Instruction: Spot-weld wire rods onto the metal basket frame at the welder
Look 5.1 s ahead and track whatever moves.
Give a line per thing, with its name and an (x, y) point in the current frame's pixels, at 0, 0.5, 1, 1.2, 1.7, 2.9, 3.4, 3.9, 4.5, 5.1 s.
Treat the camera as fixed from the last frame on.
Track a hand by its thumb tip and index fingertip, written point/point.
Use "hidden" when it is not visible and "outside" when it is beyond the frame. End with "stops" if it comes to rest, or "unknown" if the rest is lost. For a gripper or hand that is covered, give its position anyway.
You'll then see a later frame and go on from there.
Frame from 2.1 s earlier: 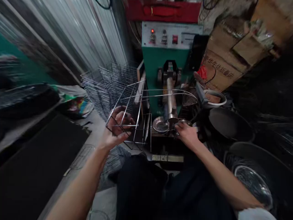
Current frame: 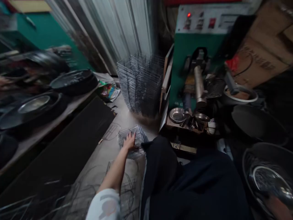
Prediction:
rectangular wire basket frame: (130, 137) (146, 140) (172, 144) (188, 147) (184, 141) (172, 128) (184, 130) (186, 124) (185, 124) (185, 121)
U-shaped wire rod: hidden (271, 181) outside outside (264, 146) (225, 143) (212, 134) (206, 126) (203, 122) (201, 118)

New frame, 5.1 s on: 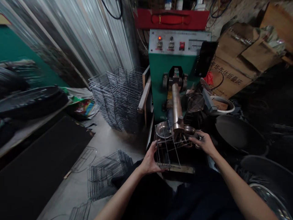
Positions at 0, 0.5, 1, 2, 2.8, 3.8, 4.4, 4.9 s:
rectangular wire basket frame: (167, 145) (167, 143) (167, 141) (164, 140) hidden (167, 160) (168, 157) (169, 151)
U-shaped wire rod: (184, 141) (183, 139) (183, 138) (188, 140) hidden (187, 146) (186, 143) (185, 140)
U-shaped wire rod: hidden hidden hidden (262, 199) outside (187, 155) (186, 149) (187, 146)
left hand: (167, 170)/(159, 140) (167, 167)/(159, 138) (167, 163)/(159, 136) (165, 160)/(158, 135) unknown
right hand: (189, 137)/(196, 142) (188, 136)/(194, 140) (188, 135)/(194, 139) (254, 198)/(256, 195) outside (200, 141)/(208, 148) (198, 138)/(206, 143) (198, 136)/(205, 141)

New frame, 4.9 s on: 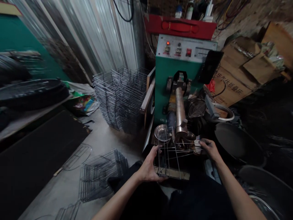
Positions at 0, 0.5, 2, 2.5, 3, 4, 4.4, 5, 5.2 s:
rectangular wire basket frame: (168, 155) (166, 159) (167, 161) (167, 158) (168, 157) (167, 150) (168, 148) (169, 155) (168, 186)
left hand: (165, 180)/(159, 146) (163, 184)/(159, 150) (164, 184)/(160, 154) (163, 179)/(161, 151) (164, 176)/(162, 150) (164, 171)/(160, 146) (165, 166)/(160, 143) (166, 175)/(161, 149) (167, 205)/(156, 173)
right hand: (199, 141)/(205, 147) (205, 148)/(207, 153) (197, 144)/(202, 149) (196, 142)/(198, 147) (196, 141)/(199, 145) (189, 142)/(195, 147) (188, 138)/(194, 144) (200, 144)/(200, 140) (212, 162)/(212, 152)

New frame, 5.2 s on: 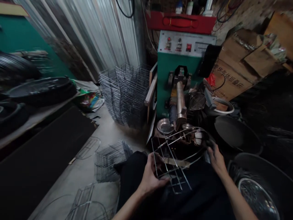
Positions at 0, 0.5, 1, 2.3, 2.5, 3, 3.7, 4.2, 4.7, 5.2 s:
rectangular wire basket frame: (170, 165) outside outside (186, 205) (188, 202) (189, 195) outside (169, 186) (164, 163) (160, 151)
short wire rod: hidden hidden hidden hidden hidden hidden hidden hidden (249, 195) (188, 144)
left hand: (169, 176)/(160, 154) (141, 174)/(143, 168) (168, 144)/(168, 147) (165, 133)/(164, 137) (164, 133)/(165, 137) (164, 133)/(164, 137) (150, 157)/(151, 148) unknown
right hand: (209, 147)/(209, 140) (191, 152)/(185, 149) (191, 148)/(187, 145) (185, 135)/(185, 137) (185, 135)/(185, 137) (185, 135)/(184, 137) (200, 148)/(198, 151) (249, 172)/(239, 174) (250, 198)/(249, 197) (190, 145)/(185, 144)

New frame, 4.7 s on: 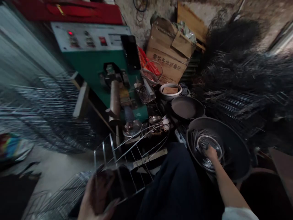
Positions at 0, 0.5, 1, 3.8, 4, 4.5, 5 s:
rectangular wire basket frame: (123, 171) (115, 162) (109, 161) (63, 152) (66, 150) (51, 155) (27, 159)
short wire rod: (206, 148) (139, 140) (130, 139) hidden hidden hidden hidden
short wire rod: hidden hidden hidden hidden (157, 142) (134, 136) (130, 135)
left hand: (118, 195)/(100, 169) (115, 184)/(102, 159) (109, 180)/(97, 157) (55, 179)/(51, 149) (60, 175)/(54, 146) (40, 182)/(36, 147) (7, 191)/(10, 152)
right hand: (207, 150)/(207, 149) (140, 140)/(137, 141) (134, 139)/(128, 140) (189, 136)/(191, 140) (159, 143)/(157, 140) (138, 140)/(131, 141) (135, 137)/(127, 139)

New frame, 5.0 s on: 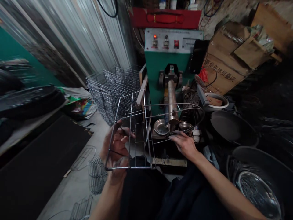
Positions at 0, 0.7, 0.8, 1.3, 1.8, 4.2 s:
rectangular wire basket frame: (131, 133) (131, 126) (130, 127) (133, 124) (131, 119) hidden
left hand: (126, 155)/(121, 123) (129, 147)/(122, 118) (127, 147)/(121, 118) (130, 146)/(121, 118) (130, 131)/(124, 110) unknown
right hand: (176, 140)/(169, 138) (176, 138)/(168, 136) (175, 138)/(169, 136) (179, 135)/(176, 134) (179, 131)/(175, 131) (210, 82)/(218, 79)

